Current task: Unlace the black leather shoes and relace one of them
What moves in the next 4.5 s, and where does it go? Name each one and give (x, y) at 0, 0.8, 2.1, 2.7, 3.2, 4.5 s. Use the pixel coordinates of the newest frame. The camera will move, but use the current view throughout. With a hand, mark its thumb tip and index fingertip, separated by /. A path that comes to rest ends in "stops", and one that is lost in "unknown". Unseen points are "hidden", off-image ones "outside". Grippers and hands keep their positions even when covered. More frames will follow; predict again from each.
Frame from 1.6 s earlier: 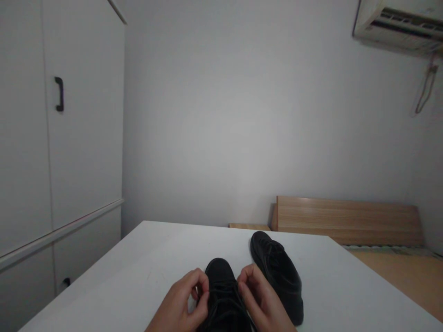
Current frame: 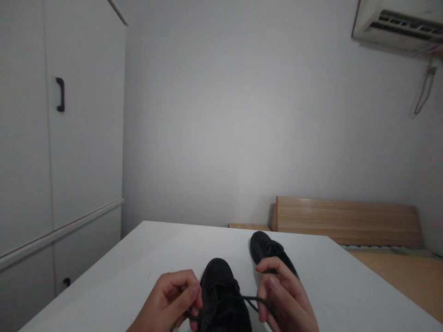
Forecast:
black shoelace: (228, 299) (228, 298) (224, 291) (224, 284) (223, 278) (226, 281)
left hand: (200, 283)/(198, 309) (211, 291)/(208, 297) (206, 295)/(207, 285) (203, 275)/(199, 282) (182, 253)/(185, 269) (207, 279)/(210, 285)
right hand: (269, 273)/(255, 273) (259, 271)/(249, 266) (244, 273)/(244, 272) (252, 285)/(250, 284) (277, 254)/(276, 253) (245, 282)/(239, 283)

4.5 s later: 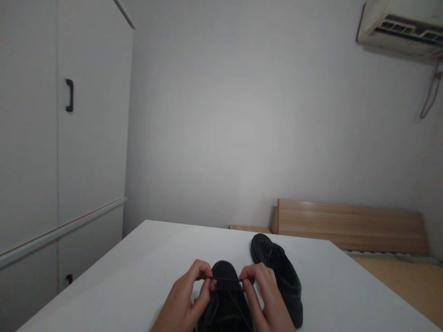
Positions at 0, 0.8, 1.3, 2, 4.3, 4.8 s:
black leather shoe: (226, 300) (226, 300) (226, 300) (226, 300) (217, 322) (210, 325)
black shoelace: (227, 281) (225, 281) (228, 253) (227, 282) outside outside
left hand: (208, 279)/(211, 285) (196, 286)/(199, 289) (180, 245)/(171, 251) (234, 246)/(232, 256) unknown
right hand: (246, 283)/(240, 284) (255, 285)/(249, 287) (315, 255)/(320, 258) (247, 209)/(248, 214) outside unknown

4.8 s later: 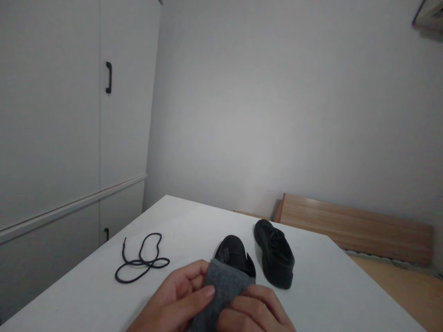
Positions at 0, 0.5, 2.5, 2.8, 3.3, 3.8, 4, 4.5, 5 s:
black leather shoe: (234, 258) (227, 278) (192, 213) stops
black leather shoe: (275, 254) (275, 254) (224, 259) (225, 265) stops
black shoelace: (274, 234) (274, 234) (225, 258) (228, 257) (236, 261) (222, 259) (223, 260) (226, 255) (223, 250)
gray insole: (220, 293) (149, 253) (134, 256) stops
left hand: (218, 286)/(222, 282) (141, 257)/(152, 235) (214, 273)/(227, 267) (219, 270)/(226, 269) (221, 266)/(228, 267) (212, 231)/(211, 252) (218, 250)/(211, 255) (218, 249)/(215, 254) (216, 236)/(215, 234)

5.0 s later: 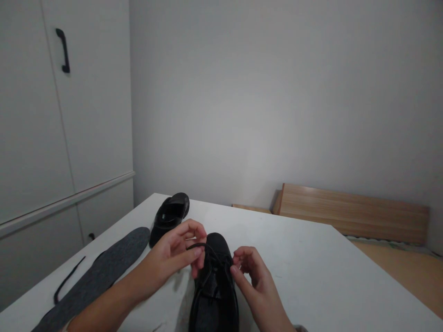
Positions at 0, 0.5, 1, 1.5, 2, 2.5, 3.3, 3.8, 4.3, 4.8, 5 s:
left hand: (205, 248)/(205, 243) (209, 248)/(200, 269) (208, 261)/(205, 264) (205, 264)/(204, 266) (210, 252)/(205, 253) (203, 241)/(198, 243) (187, 229)/(196, 254) (209, 256)/(204, 257) (203, 254)/(204, 258) (204, 261)/(204, 258) (204, 258)/(204, 259)
right hand: (233, 263)/(234, 258) (243, 265)/(243, 261) (241, 255)/(238, 255) (232, 263)/(232, 269) (240, 259)/(243, 262) (251, 253)/(255, 251) (237, 255)/(234, 257) (229, 261)/(231, 266) (232, 261)/(233, 268) (232, 259)/(230, 263) (232, 260)/(232, 266)

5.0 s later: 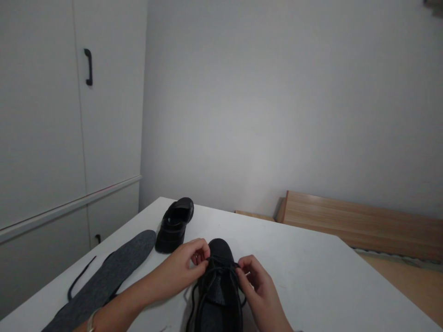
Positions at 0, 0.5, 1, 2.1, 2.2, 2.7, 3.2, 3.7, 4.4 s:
black shoelace: (221, 265) (223, 263) (221, 263) (225, 260) (225, 258) (221, 266) (223, 259) (224, 260) (243, 229)
left hand: (209, 262)/(209, 263) (209, 261)/(209, 260) (211, 262)/(203, 268) (204, 242)/(202, 252) (203, 236)/(207, 246) (202, 229)/(200, 258) (214, 251)/(215, 258) (203, 258)/(203, 259) (191, 213)/(185, 222)
right hand: (236, 266)/(236, 273) (242, 263)/(243, 272) (236, 267)/(237, 276) (249, 257)/(252, 267) (256, 253)/(255, 259) (263, 253)/(250, 265) (235, 257)/(232, 263) (245, 271)/(244, 271) (306, 240)/(303, 241)

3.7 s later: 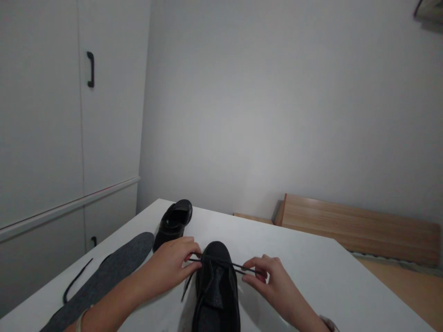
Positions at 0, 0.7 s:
black shoelace: (221, 263) (241, 231)
left hand: (201, 260)/(201, 261) (190, 215)/(184, 224)
right hand: (242, 274)/(242, 274) (303, 243)/(300, 244)

